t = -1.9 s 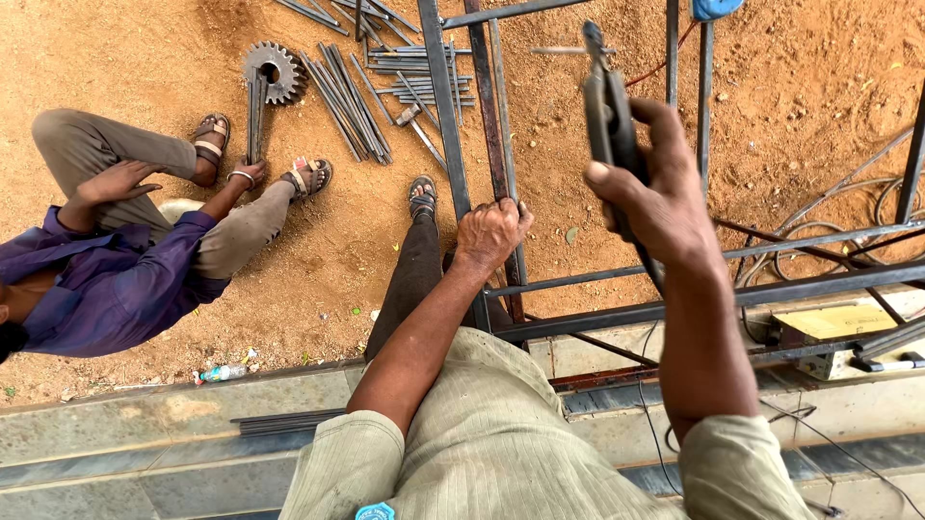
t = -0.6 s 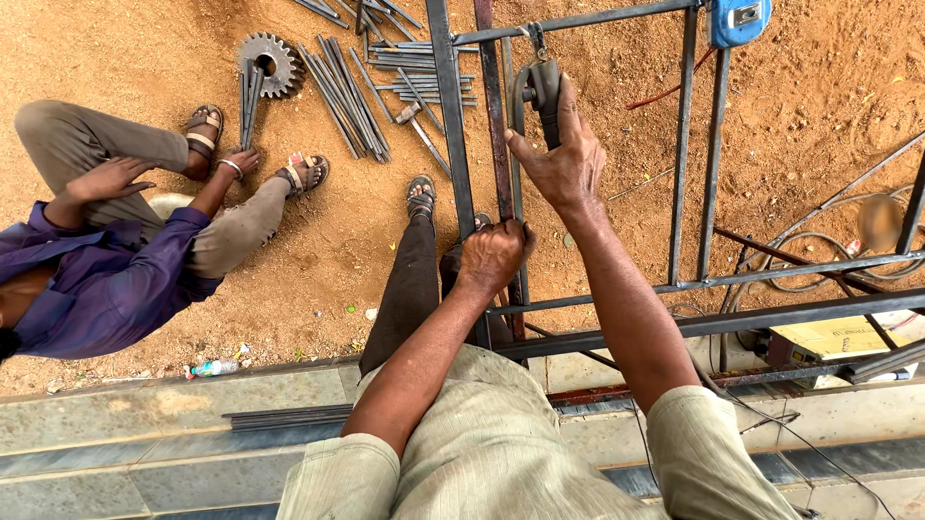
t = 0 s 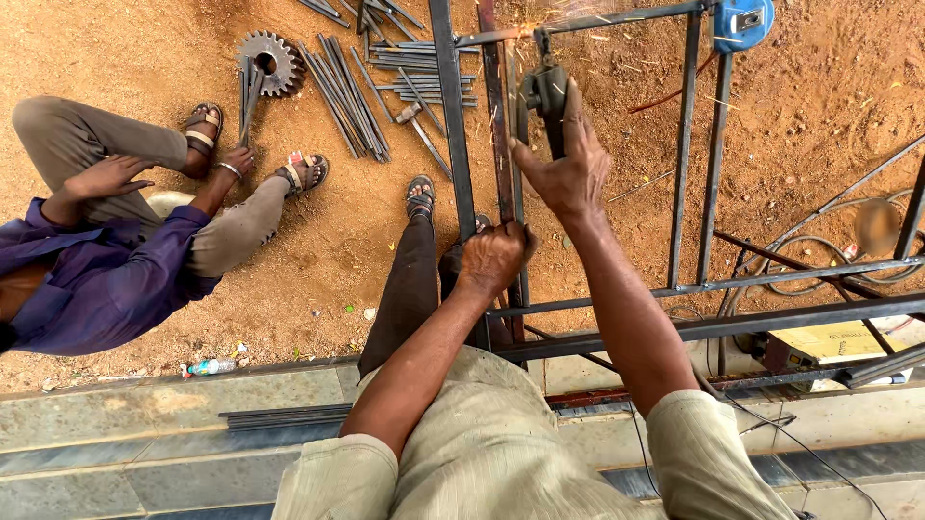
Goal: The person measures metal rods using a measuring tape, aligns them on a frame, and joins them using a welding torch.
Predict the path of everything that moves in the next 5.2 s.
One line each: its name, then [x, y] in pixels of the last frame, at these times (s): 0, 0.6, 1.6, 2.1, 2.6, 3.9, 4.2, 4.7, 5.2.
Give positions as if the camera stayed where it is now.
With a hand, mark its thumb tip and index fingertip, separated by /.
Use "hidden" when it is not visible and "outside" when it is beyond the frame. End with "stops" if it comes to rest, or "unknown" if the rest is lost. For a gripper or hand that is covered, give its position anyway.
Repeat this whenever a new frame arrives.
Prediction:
black welding electrode holder: [549, 98] [536, 99] [539, 99] [537, 97] [539, 97] [691, 403] [677, 389] [667, 359] [667, 359]
thin square metal rod: [516, 170] [513, 172] [515, 171] [516, 170] [517, 170] [546, 200] [545, 200] [548, 176] [548, 171]
left hand: [527, 232]/[511, 241] [525, 231]/[509, 242] [526, 231]/[510, 241] [528, 230]/[510, 239] [529, 229]/[511, 240] [548, 222]/[528, 228] stops
right hand: [516, 143]/[581, 83] [504, 146]/[564, 83] [505, 146]/[564, 84] [503, 145]/[560, 84] [504, 145]/[563, 83] [660, 374]/[702, 404] [652, 359]/[685, 395] [647, 367]/[677, 393] [710, 34]/[774, 5]

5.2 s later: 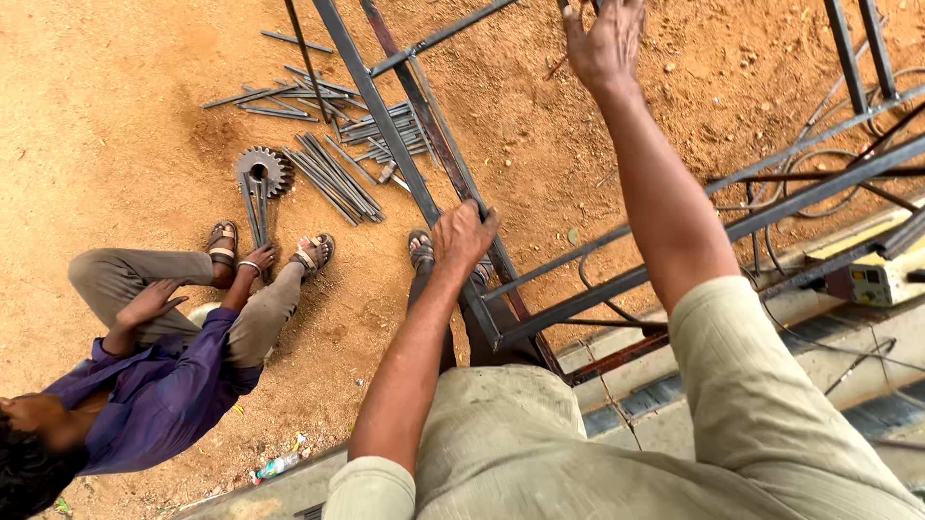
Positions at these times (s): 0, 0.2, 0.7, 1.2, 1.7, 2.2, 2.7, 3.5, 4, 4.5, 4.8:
blue measuring tape: hidden outside [667, 274] [571, 304] [669, 186] [589, 165] [578, 165] stops
thin square metal rod: [465, 166] [458, 176] [499, 178] [512, 141] [512, 141] [434, 163] [437, 168] [443, 171] [441, 169] stops
left hand: [492, 213]/[479, 224] [490, 219]/[471, 230] [545, 215]/[522, 229] [564, 279]/[556, 273] [462, 170]/[432, 173] [455, 166]/[431, 179] [445, 172]/[434, 183] [442, 182]/[439, 182] [450, 192]/[440, 191] stops
right hand: [570, 16]/outside [569, 15]/outside [694, 254]/[662, 242] [557, 313]/[572, 279] [659, 198]/[654, 187] [586, 185]/[585, 180] [573, 191]/[575, 185] stops

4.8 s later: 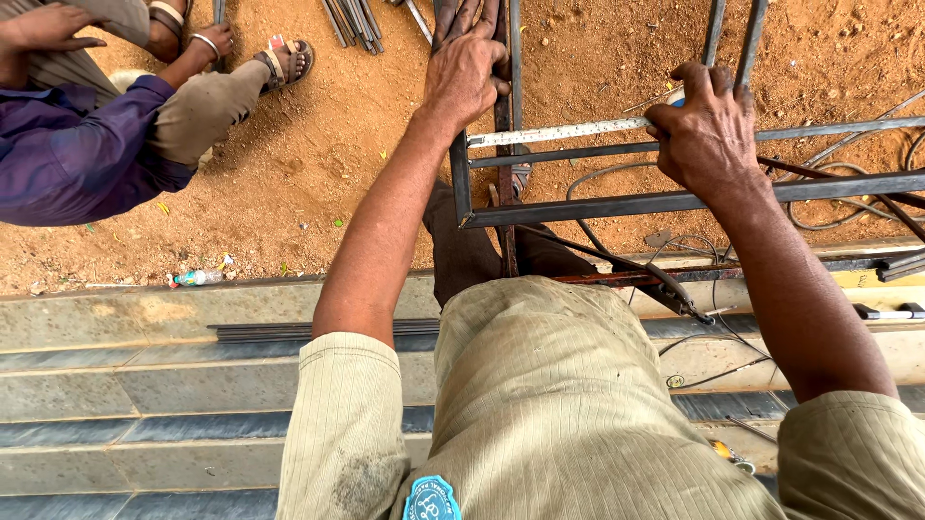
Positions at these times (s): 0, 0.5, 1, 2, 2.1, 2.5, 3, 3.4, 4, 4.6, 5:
black welding electrode holder: [662, 289] [662, 289] [662, 289] [662, 289] [662, 289] [662, 289] [675, 286] [688, 291] [555, 221] stops
blue measuring tape: [675, 103] [676, 107] [678, 107] [735, 136] [743, 133] stops
thin square metal rod: [515, 38] [518, 32] [521, 34] [525, 38] [523, 20] [526, 28] [527, 28] [527, 42] [523, 46] [521, 42] [517, 41]
left hand: [507, 82]/[497, 83] [510, 88]/[505, 84] [506, 86]/[503, 86] [513, 93]/[504, 84] [515, 83]/[512, 78] [520, 86]/[510, 83] [523, 84]/[517, 78] [512, 76]/[508, 83] [509, 75]/[499, 86] [503, 72]/[507, 77] [497, 76]/[502, 79]
right hand: [652, 129]/[655, 127] [657, 130]/[656, 127] [661, 131]/[656, 125] [738, 128]/[744, 109] [742, 131]/[750, 105] [631, 297]/[628, 296] [650, 286]/[666, 275] [678, 300]/[678, 289] [520, 257]/[574, 202] stops

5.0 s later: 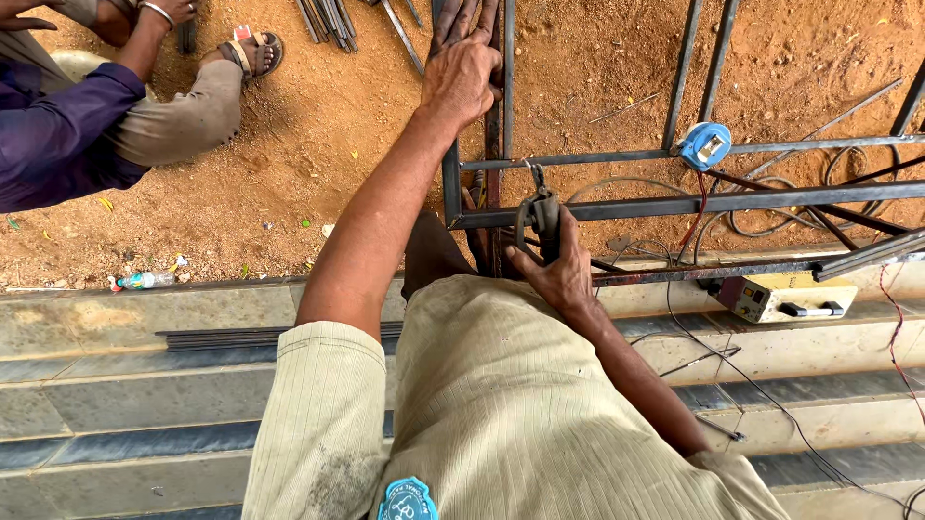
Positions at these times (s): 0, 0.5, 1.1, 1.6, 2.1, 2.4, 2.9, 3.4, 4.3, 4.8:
black welding electrode holder: [543, 220] [537, 219] [536, 216] [535, 217] [535, 218] [536, 218] [537, 220] [591, 231] [705, 287] [680, 287]
thin square metal rod: [509, 48] [514, 51] [517, 49] [515, 50] [515, 51] [515, 50] [514, 50] [517, 50] [493, 26] [493, 26]
left hand: [487, 80]/[491, 83] [496, 86]/[499, 78] [495, 90]/[497, 83] [501, 96]/[499, 85] [499, 91]/[498, 80] [502, 100]/[500, 79] [495, 91]/[498, 80] [507, 89]/[501, 84] [509, 88]/[495, 86] [492, 92]/[489, 91]
right hand: [510, 255]/[560, 204] [506, 252]/[552, 199] [505, 250]/[552, 198] [505, 251]/[552, 198] [505, 252]/[550, 203] [504, 252]/[544, 204] [506, 252]/[550, 204] [553, 260]/[605, 226] [688, 265]/[709, 280] [630, 246]/[653, 228]

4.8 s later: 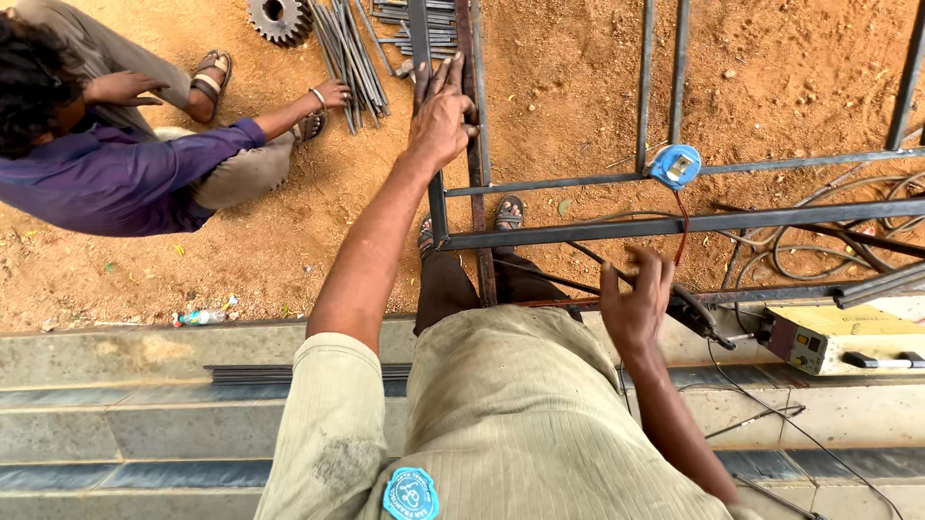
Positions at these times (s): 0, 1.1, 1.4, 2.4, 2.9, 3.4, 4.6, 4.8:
blue measuring tape: [675, 166] [513, 214] [633, 153] [637, 114] outside outside [631, 303] [755, 306]
left hand: [473, 130]/[469, 130] [492, 206]/[484, 189] [394, 156]/[385, 144] [428, 178]/[419, 166] [429, 177]/[415, 174] [435, 180]/[425, 184] [393, 201]/[398, 198] [373, 198]/[386, 202]
right hand: [606, 268]/[628, 250] [498, 233]/[491, 193] [612, 153]/[612, 150] [614, 130]/[614, 128] outside outside [657, 260]/[639, 264] [798, 279]/[803, 270]

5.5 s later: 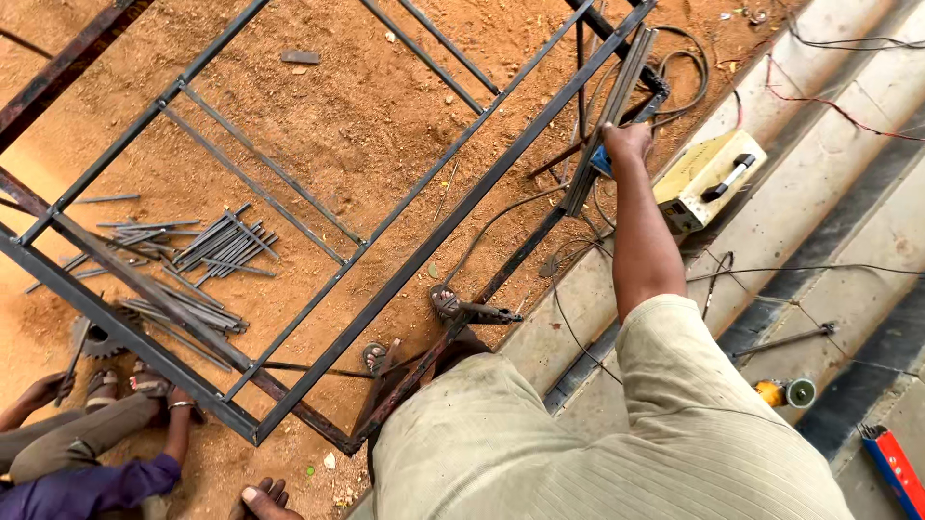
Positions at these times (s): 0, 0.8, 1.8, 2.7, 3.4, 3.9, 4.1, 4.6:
blue measuring tape: [603, 159] [517, 282] [459, 370] [393, 353] [6, 455] [56, 437] [247, 259] [261, 91]
thin square metal rod: [607, 127] [484, 242] [245, 259] [251, 261] [240, 266] [241, 265] [252, 274] [241, 271]
left hand: [240, 475]/[249, 476] [317, 355]/[318, 335] [261, 259]/[249, 260] [268, 267]/[245, 260] [264, 283]/[256, 271] [266, 281]/[247, 276] [270, 291]/[268, 282] [262, 288]/[251, 280]
right hand: [605, 127]/[618, 137] [484, 254]/[491, 250] [418, 345]/[427, 333] [365, 319]/[366, 331] outside/[30, 474] [38, 415]/[74, 440] [265, 275]/[246, 291] [285, 121]/[269, 116]

